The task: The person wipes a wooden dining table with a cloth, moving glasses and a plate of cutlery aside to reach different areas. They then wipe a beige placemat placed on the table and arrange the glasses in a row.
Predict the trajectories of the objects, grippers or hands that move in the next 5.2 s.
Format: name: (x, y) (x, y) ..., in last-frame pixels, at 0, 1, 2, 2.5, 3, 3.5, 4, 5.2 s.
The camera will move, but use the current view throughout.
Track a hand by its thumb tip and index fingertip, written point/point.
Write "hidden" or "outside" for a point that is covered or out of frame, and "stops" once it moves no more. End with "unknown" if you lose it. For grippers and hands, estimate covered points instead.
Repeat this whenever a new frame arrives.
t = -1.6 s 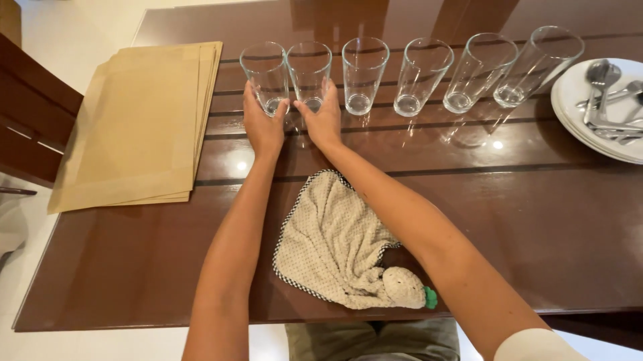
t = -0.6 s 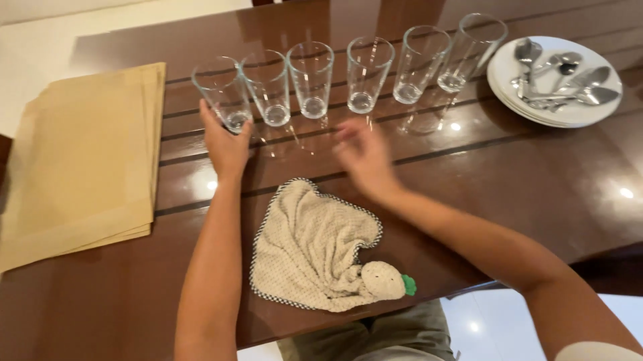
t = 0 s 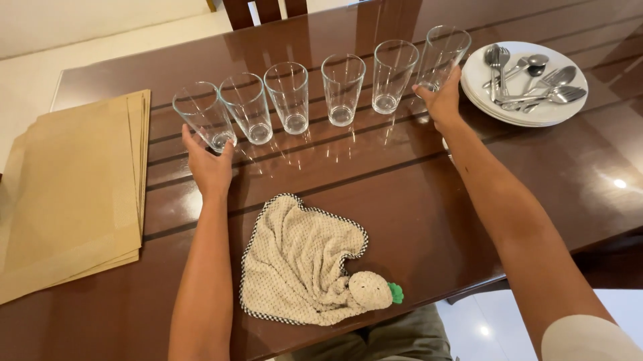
clear drinking glass: (343, 90) (343, 90) (339, 87) (333, 87) (330, 88) stops
clear drinking glass: (392, 77) (389, 78) (380, 77) (373, 80) (369, 80) (364, 80) stops
clear drinking glass: (440, 62) (438, 65) (438, 65) (438, 65) (438, 65) (438, 63) (419, 68) (401, 73)
left hand: (230, 140)/(182, 126) (233, 145)/(183, 126) (233, 144)/(185, 127) (235, 143)/(188, 127) (234, 144)/(188, 128) (232, 140)/(186, 126) (230, 143)/(187, 125) (189, 149)/(172, 135)
right hand: (415, 85)/(455, 63) (374, 108)/(400, 72) (348, 116)/(397, 72) (343, 117)/(387, 76) (344, 118)/(384, 76) (423, 84)/(466, 61) (399, 87)/(426, 62) (524, 108)/(534, 104)

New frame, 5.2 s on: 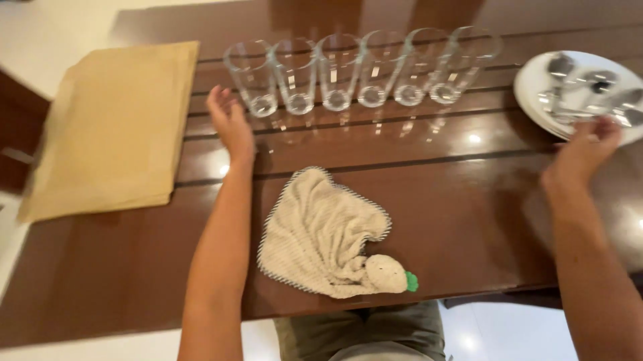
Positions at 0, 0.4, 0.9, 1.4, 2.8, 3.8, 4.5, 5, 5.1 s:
stack of white plates with cutlery: (583, 96) (584, 95) (567, 89) (537, 81) (539, 88) stops
beige placemat: (113, 128) (113, 128) (113, 128) (113, 128) (111, 125) (271, 234) (291, 237) (344, 236) (343, 231)
cream cloth with checkered trim: (321, 236) (321, 236) (321, 236) (321, 236) (321, 236) (355, 255) (567, 239) (326, 203) (326, 197)
left hand: (234, 103)/(220, 86) (236, 100)/(226, 82) (242, 97)/(234, 80) (240, 96)/(233, 79) (180, 140)/(160, 144) (300, 319)/(291, 320) (325, 333)/(333, 296) (335, 303)/(330, 289) (342, 262)/(330, 256)
right hand: (586, 121)/(598, 119) (623, 124)/(639, 128) (592, 119)/(599, 108) (570, 110)/(573, 100) (530, 140)/(535, 130) (351, 291)/(352, 245) (623, 247)/(614, 202) (394, 194)/(387, 174) (390, 201)/(387, 175)

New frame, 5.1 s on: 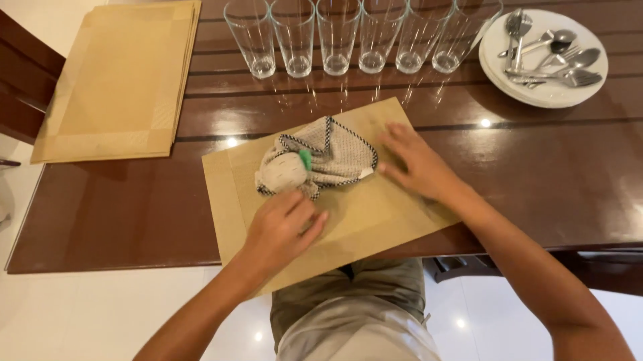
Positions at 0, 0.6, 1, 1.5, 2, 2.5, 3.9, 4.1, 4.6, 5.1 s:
beige placemat: (330, 193) (330, 194) (328, 198) (325, 197) (341, 185) (341, 175) stops
cream cloth with checkered trim: (316, 160) (290, 148) (295, 170) (300, 153) (248, 188) (324, 175) (449, 149) (368, 190) (337, 190) (372, 154)
left hand: (326, 220)/(316, 214) (316, 160)/(316, 155) (322, 174)/(320, 170) (345, 174)/(336, 136) (297, 194)/(285, 158) (365, 204)/(359, 161) (284, 148)/(284, 124) (289, 151)/(288, 126) (296, 157)/(290, 127) (292, 157)/(291, 130)
right hand: (378, 168)/(377, 142) (369, 156)/(371, 135) (359, 150)/(354, 128) (360, 145)/(356, 122) (377, 142)/(377, 117) (380, 134)/(380, 110) (431, 198)/(432, 199) (325, 218)/(317, 189) (291, 225)/(289, 199) (322, 180)/(317, 148)

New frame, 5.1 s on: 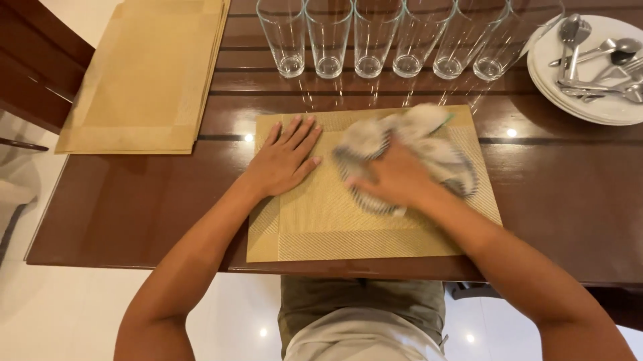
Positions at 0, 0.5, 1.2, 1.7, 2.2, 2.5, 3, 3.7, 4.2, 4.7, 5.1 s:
cream cloth with checkered trim: (404, 160) (387, 172) (441, 149) (381, 193) (426, 194) (390, 202) (393, 207) (395, 149) (276, 162) (402, 182) (304, 203)
left hand: (320, 160)/(320, 130) (315, 154)/(321, 130) (318, 156)/(321, 129) (317, 166)/(324, 130) (326, 161)/(324, 130) (326, 159)/(326, 130) (378, 214)/(391, 186) (416, 158)/(415, 130) (311, 172)/(290, 140) (449, 227)/(442, 179) (317, 215)/(320, 181)
right hand: (350, 186)/(347, 151) (326, 215)/(311, 182) (395, 177)/(397, 135) (331, 233)/(325, 189) (356, 225)/(363, 180) (334, 235)/(330, 195) (470, 129)/(469, 109) (458, 136)/(463, 110) (454, 130)/(460, 112) stops

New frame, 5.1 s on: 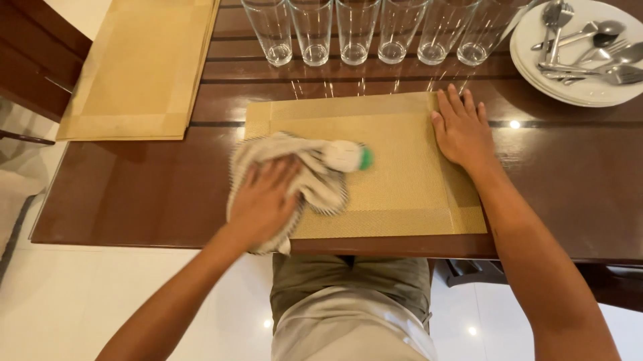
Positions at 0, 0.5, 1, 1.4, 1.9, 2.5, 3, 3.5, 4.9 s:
cream cloth with checkered trim: (286, 186) (325, 141) (296, 182) (306, 126) (348, 153) (351, 137) (297, 135) (355, 158) (295, 124)
left hand: (299, 196)/(302, 164) (359, 155)/(349, 125) (310, 199)/(319, 167) (342, 136)/(335, 107) (367, 184)/(373, 152) (388, 173)/(390, 135) (319, 147)/(312, 117) (379, 201)/(389, 165) (332, 135)/(314, 120)
right hand: (433, 115)/(440, 94) (434, 116)/(440, 96) (433, 115)/(439, 95) (433, 115)/(439, 95) (443, 111)/(449, 93) (414, 113)/(420, 92) stops

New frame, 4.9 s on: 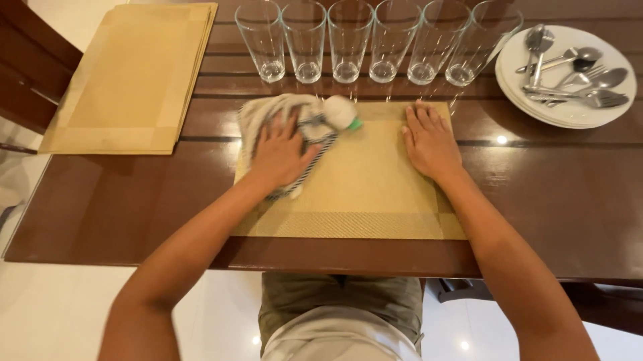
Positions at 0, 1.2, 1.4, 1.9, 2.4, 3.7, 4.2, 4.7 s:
cream cloth with checkered trim: (286, 138) (354, 155) (334, 185) (311, 125) (380, 163) (428, 143) (384, 176) (367, 193)
left hand: (323, 150)/(305, 135) (383, 195)/(392, 165) (339, 221)/(360, 196) (347, 141)/(337, 129) (343, 174)/(361, 150) (291, 140)/(298, 117) stops
right hand: (404, 129)/(409, 109) (405, 128)/(409, 109) (405, 131)/(408, 109) (404, 129)/(407, 109) (423, 120)/(416, 99) (387, 136)/(404, 105) (344, 181)/(345, 146) (317, 210)/(319, 168)

